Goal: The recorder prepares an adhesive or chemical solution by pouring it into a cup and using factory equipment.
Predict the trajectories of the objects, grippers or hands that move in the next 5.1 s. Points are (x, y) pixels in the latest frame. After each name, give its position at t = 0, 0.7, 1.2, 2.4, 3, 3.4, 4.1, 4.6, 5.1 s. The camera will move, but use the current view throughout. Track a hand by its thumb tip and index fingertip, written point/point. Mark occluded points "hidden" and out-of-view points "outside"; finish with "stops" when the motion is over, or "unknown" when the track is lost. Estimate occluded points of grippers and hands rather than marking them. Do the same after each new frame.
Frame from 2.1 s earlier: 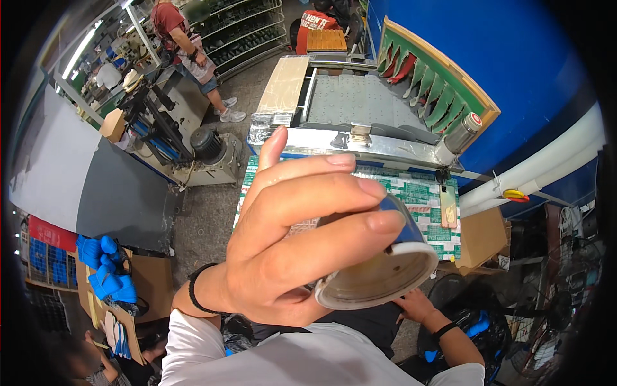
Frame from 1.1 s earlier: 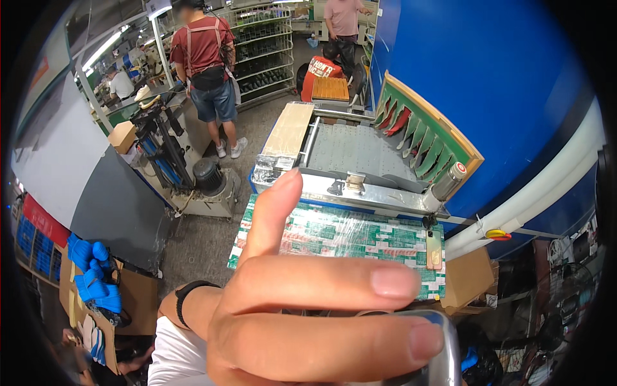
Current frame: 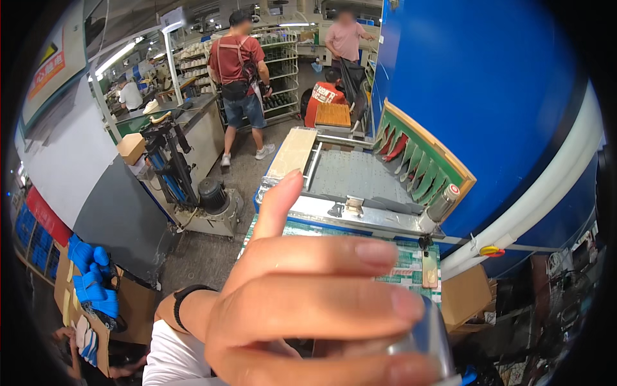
steel thermos cap cup: (410, 349) (354, 314) (405, 378) (457, 182) (453, 187) stops
left hand: (391, 334)/(384, 334) (359, 330)/(361, 295) (337, 313)/(342, 287) (313, 334)/(312, 329) (315, 334)/(314, 331) (315, 335)/(313, 331) (316, 334)/(314, 332) stops
right hand: (385, 365)/(368, 343) (345, 323)/(377, 298) (392, 383)/(405, 381) (455, 189)/(464, 173) (447, 186)/(461, 178) (444, 184)/(457, 176) (447, 185)/(460, 177) (448, 185)/(461, 176) (451, 188)/(461, 176)

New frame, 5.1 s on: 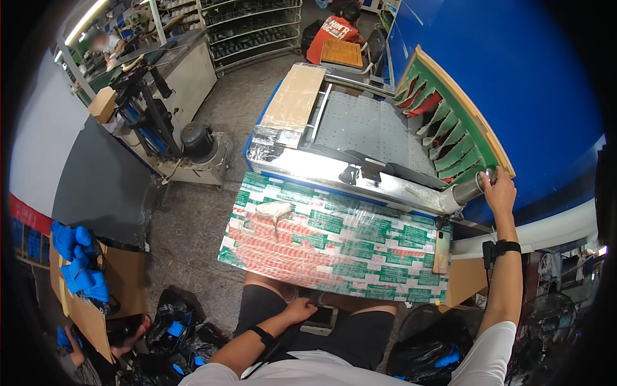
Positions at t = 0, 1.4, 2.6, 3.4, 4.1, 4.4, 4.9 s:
left hand: (317, 308)/(312, 308) (258, 316)/(272, 303) unknown
right hand: (486, 178)/(499, 167) (389, 341)/(378, 328) (382, 345)/(361, 330) unknown

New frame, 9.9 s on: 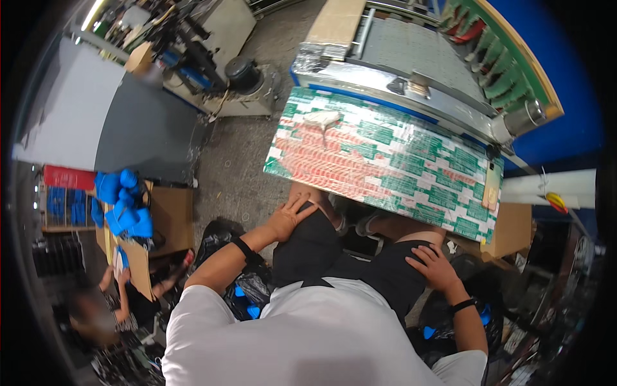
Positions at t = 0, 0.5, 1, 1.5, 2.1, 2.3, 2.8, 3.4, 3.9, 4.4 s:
left hand: (290, 232)/(315, 206) (277, 316)/(273, 309) (283, 332)/(280, 328) (276, 331)/(267, 325) (282, 342)/(272, 335) (285, 342)/(275, 337) (293, 338)/(292, 330) (300, 331)/(299, 323) (302, 334)/(301, 326) (307, 337)/(306, 329)
right hand: (426, 278)/(408, 261) (429, 266)/(414, 253) (376, 236)/(373, 215) (359, 248)/(360, 240) (355, 262)/(356, 255) (359, 261)/(360, 254) (374, 251)/(370, 243) (392, 231)/(389, 230) (371, 232)/(370, 230) (353, 237)/(353, 232)

